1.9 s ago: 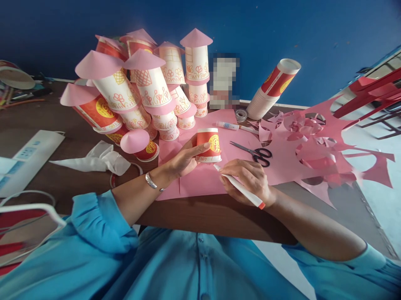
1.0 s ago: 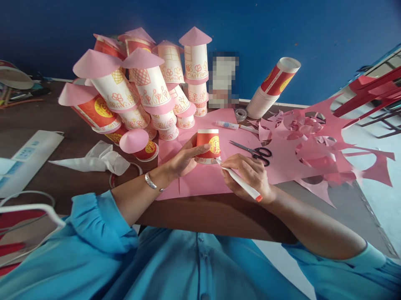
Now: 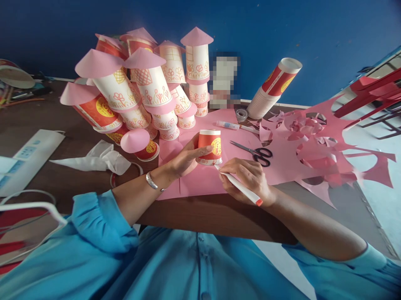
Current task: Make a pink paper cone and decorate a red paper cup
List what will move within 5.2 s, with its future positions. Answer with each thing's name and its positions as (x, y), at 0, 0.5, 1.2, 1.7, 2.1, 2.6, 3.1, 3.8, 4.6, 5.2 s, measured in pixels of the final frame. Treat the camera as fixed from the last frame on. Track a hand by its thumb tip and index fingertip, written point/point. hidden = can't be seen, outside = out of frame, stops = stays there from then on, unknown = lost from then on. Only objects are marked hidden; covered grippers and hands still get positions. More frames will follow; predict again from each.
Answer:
left hand: (216, 147)/(215, 142) (218, 149)/(218, 138) (218, 151)/(218, 136) (209, 141)/(216, 138) (213, 144)/(215, 140) (213, 144)/(215, 139) (214, 145)/(215, 140) (216, 147)/(216, 142) (218, 149)/(219, 136) (209, 140)/(214, 138)

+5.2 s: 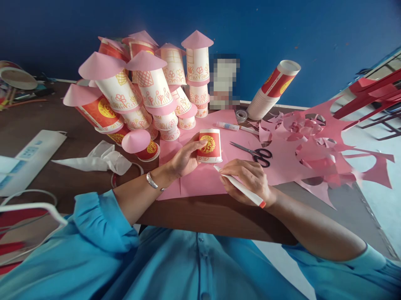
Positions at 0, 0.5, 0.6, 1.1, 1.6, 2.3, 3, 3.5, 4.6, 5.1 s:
left hand: (209, 141)/(214, 138) (211, 144)/(214, 141) (211, 144)/(214, 141) (212, 145)/(215, 140) (215, 147)/(216, 141) (212, 145)/(214, 140) stops

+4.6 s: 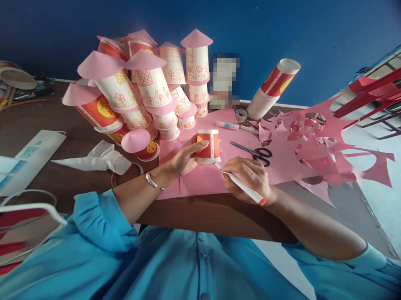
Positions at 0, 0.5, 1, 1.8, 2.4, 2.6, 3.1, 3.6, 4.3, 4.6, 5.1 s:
left hand: (209, 141)/(215, 141) (210, 143)/(216, 143) (211, 144)/(217, 140) (213, 145)/(215, 144) (212, 145)/(216, 141) (212, 144)/(217, 141) (212, 145)/(213, 144) (212, 145)/(214, 143) (214, 146)/(218, 142) (213, 146)/(217, 141) (216, 149)/(217, 142)

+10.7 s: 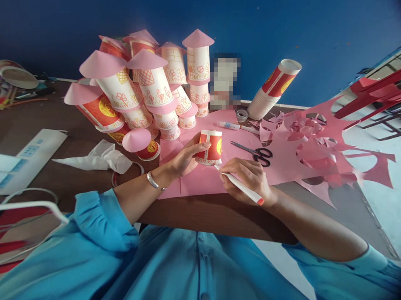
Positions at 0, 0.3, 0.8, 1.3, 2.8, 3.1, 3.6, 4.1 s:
left hand: (212, 143)/(216, 141) (211, 144)/(216, 139) (212, 145)/(215, 141) (210, 143)/(212, 142) (214, 144)/(216, 133) (215, 144)/(218, 134) (216, 145)/(219, 136) (218, 147)/(220, 132)

